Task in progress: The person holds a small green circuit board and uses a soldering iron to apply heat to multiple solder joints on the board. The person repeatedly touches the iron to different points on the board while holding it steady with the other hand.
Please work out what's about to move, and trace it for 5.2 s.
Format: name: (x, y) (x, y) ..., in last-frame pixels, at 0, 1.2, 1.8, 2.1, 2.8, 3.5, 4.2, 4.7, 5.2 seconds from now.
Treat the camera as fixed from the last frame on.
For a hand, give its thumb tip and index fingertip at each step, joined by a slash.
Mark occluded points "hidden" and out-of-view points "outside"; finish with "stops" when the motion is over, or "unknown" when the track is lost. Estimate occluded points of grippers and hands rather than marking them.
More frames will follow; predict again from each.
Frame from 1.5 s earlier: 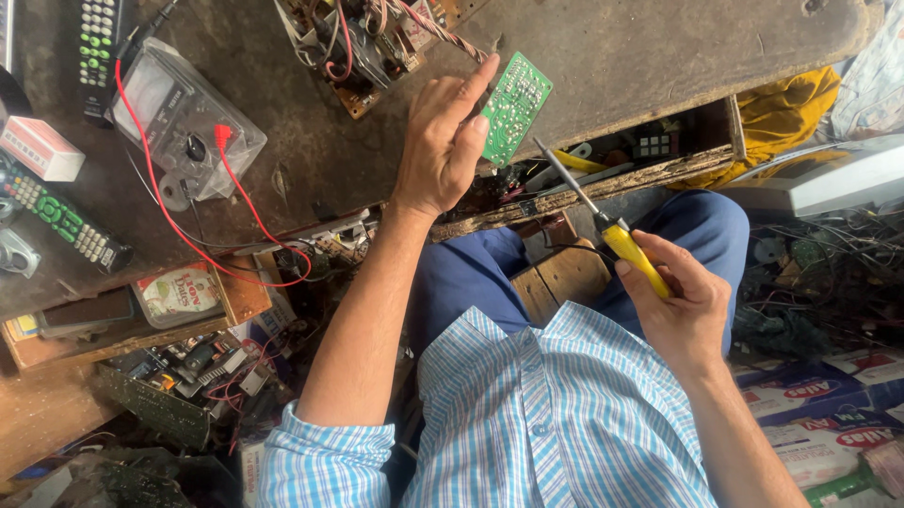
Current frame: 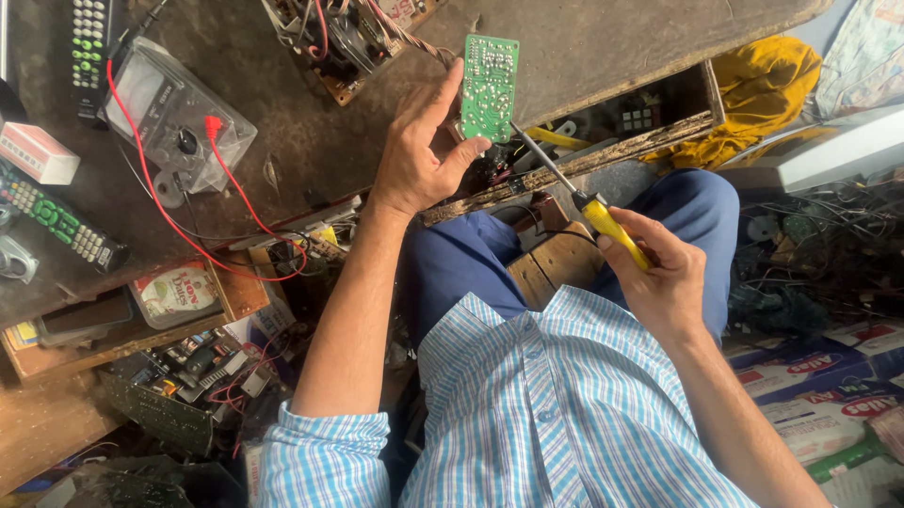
small green circuit board: (489, 89) (489, 87) (487, 86) (488, 85) (487, 74) stops
yellow-handled soldering iron: (585, 203) (577, 204) (575, 205) (576, 205) outside (646, 116) (583, 193) stops
left hand: (489, 142)/(459, 60) (490, 143)/(460, 60) (490, 143)/(458, 60) (491, 141)/(459, 59) (481, 129)/(458, 40) stops
right hand: (605, 241)/(614, 212) (596, 244)/(605, 216) (592, 247)/(602, 219) (594, 246)/(604, 218) (811, 6)/outside (674, 162)/(693, 132) (608, 228)/(616, 202) (606, 230)/(614, 203) (606, 229)/(608, 202)

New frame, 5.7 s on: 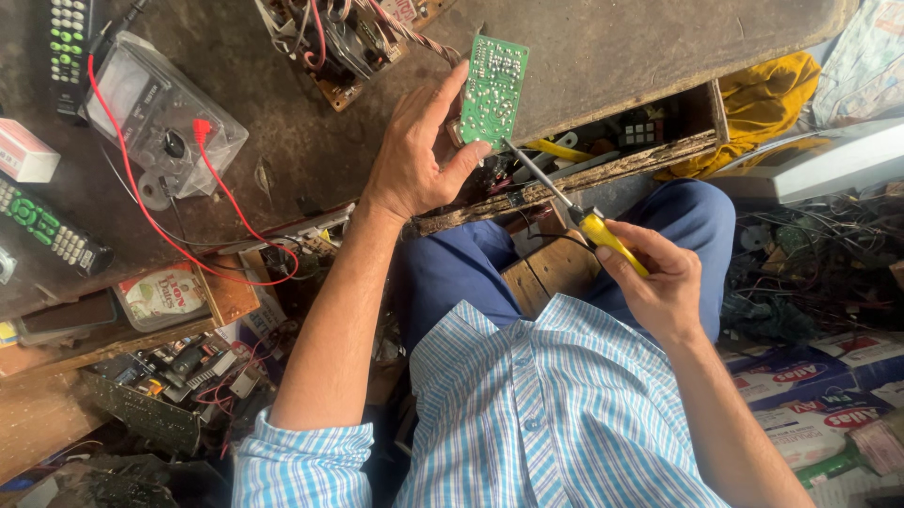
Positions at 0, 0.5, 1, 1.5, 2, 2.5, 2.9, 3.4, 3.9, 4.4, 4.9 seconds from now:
small green circuit board: (493, 92) (494, 92) (495, 92) (497, 100) (495, 105) (495, 103) (497, 102) (496, 102) (496, 101) (491, 114) (490, 115)
yellow-handled soldering iron: (581, 216) (580, 217) (620, 201) (596, 210) (587, 211) (586, 209) (585, 209) (585, 209) (582, 208) (623, 194) (585, 206)
left hand: (487, 150)/(463, 63) (485, 148)/(464, 61) (485, 148)/(466, 59) (480, 151)/(470, 64) (477, 154)/(471, 68) (477, 154)/(471, 69) (477, 153)/(471, 68) (478, 153)/(472, 68) (476, 151)/(471, 66) (458, 147)/(476, 73) (451, 138)/(479, 75)
right hand: (603, 254)/(609, 228) (601, 254)/(607, 227) (636, 241)/(647, 216) (617, 248)/(627, 222) (608, 248)/(617, 222) (607, 246)/(615, 220) (605, 246)/(614, 220) (606, 247)/(615, 221) (607, 246)/(616, 220) (643, 234)/(658, 208) (610, 242)/(619, 218)

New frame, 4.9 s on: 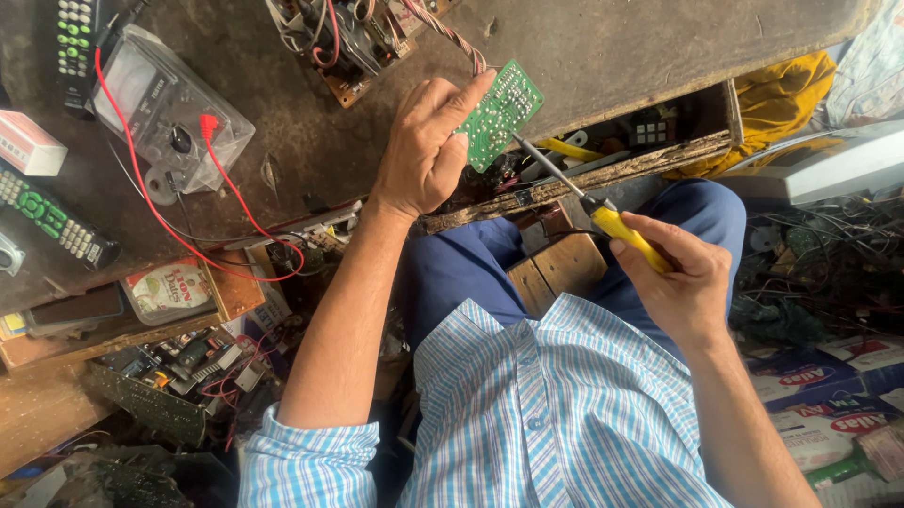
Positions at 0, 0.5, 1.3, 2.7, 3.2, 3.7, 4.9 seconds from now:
small green circuit board: (499, 114) (498, 117) (497, 121) (499, 117) (493, 123) (491, 133) (489, 106)
yellow-handled soldering iron: (593, 207) (582, 206) (606, 177) (631, 153) (665, 151) (698, 241) (626, 160)
left hand: (459, 138)/(487, 73) (458, 140)/(487, 75) (455, 139)/(493, 78) (458, 125)/(501, 72) (455, 126)/(500, 74) (467, 154)/(449, 97) (482, 149)/(456, 83)
right hand: (618, 244)/(628, 220) (606, 241)/(615, 217) (644, 207)/(648, 176) (668, 177)/(671, 152) (689, 185)/(696, 158) (714, 278)/(734, 256) (663, 190)/(676, 163)

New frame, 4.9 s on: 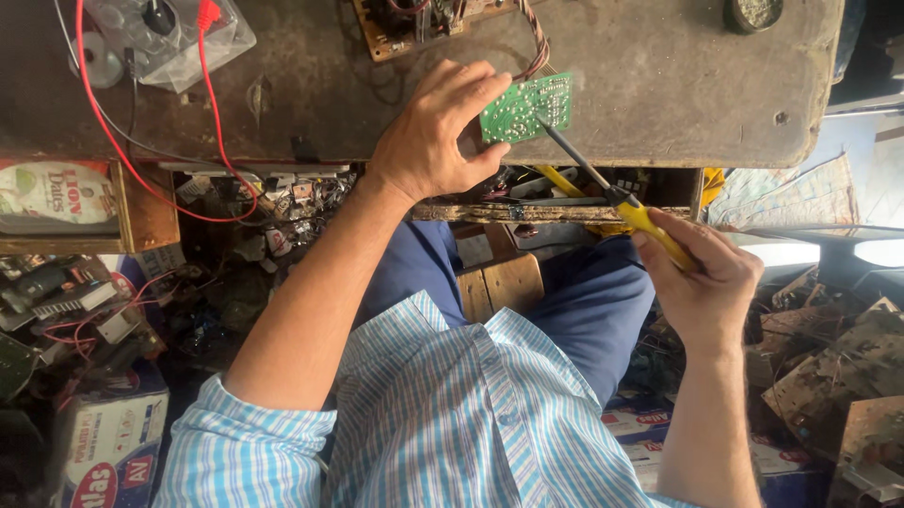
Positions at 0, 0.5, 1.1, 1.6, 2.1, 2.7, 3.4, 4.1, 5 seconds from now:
yellow-handled soldering iron: (620, 200) (605, 193) (597, 194) (596, 193) (595, 194) (603, 211) (584, 206) stops
right hand: (643, 236)/(661, 217) (628, 227)/(645, 203) (617, 229)/(633, 207) (615, 227)/(632, 205) (613, 228)/(629, 207) (619, 246)/(635, 227) (604, 241)/(617, 219) stops

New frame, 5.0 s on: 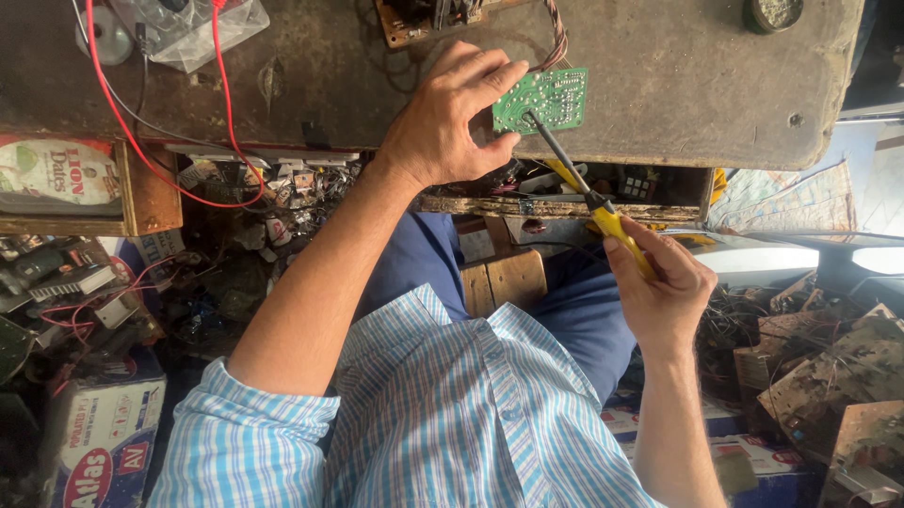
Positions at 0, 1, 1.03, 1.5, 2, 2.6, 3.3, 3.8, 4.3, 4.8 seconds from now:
yellow-handled soldering iron: (597, 205) (639, 201) (644, 202) (611, 216) (605, 204) (600, 205) (601, 204) (601, 204) (630, 201) (632, 207)
right hand: (612, 241)/(631, 218) (650, 241)/(673, 224) (652, 242)/(676, 226) (626, 254)/(644, 233) (620, 242)/(638, 221) (615, 245)/(634, 223) (617, 242)/(634, 221) (618, 243)/(634, 222) (638, 241)/(659, 223) (641, 247)/(662, 228)

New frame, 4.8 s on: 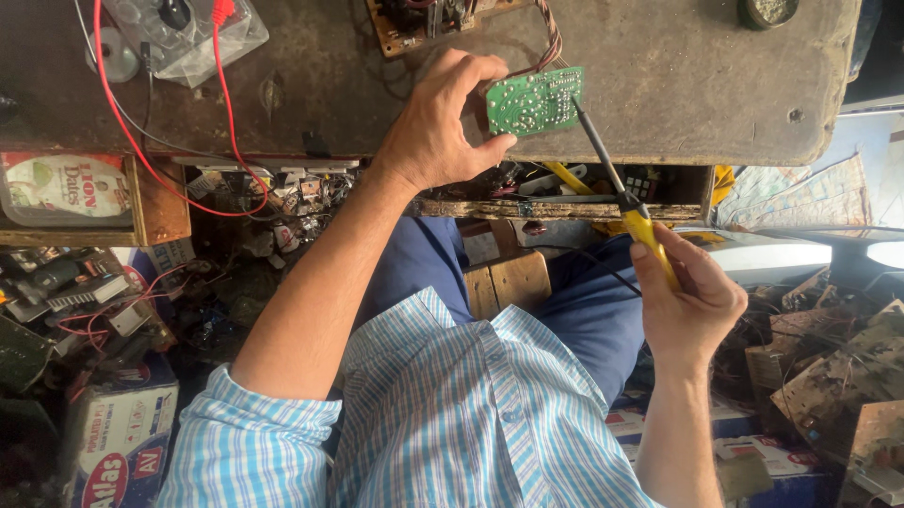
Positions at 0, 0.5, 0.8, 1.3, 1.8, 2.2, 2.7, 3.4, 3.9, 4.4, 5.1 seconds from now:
small green circuit board: (534, 103) (537, 101) (537, 102) (530, 106) (532, 108) (530, 110) (526, 118) (509, 136) (530, 115) (527, 103) (527, 103)
yellow-handled soldering iron: (631, 207) (613, 207) (634, 209) (619, 214) (607, 208) (628, 198) (639, 239) (622, 307) (655, 252) (767, 113) (597, 231)
left hand: (507, 139)/(502, 73) (509, 141)/(514, 68) (510, 146)/(517, 68) (506, 147)/(511, 79) (511, 156)/(514, 86) (519, 176)/(503, 96) (519, 179)/(498, 106) (474, 162)/(509, 100) (513, 163)/(528, 86) (511, 142)/(524, 69) (506, 141)/(524, 69)
right hand: (641, 248)/(662, 228) (625, 245)/(647, 225) (643, 248)/(665, 228) (632, 255)/(653, 233) (621, 249)/(642, 227) (634, 238)/(654, 217) (642, 281)/(661, 261) (622, 346)/(639, 327) (665, 271)/(681, 262) (769, 155)/(795, 135) (613, 269)/(628, 251)

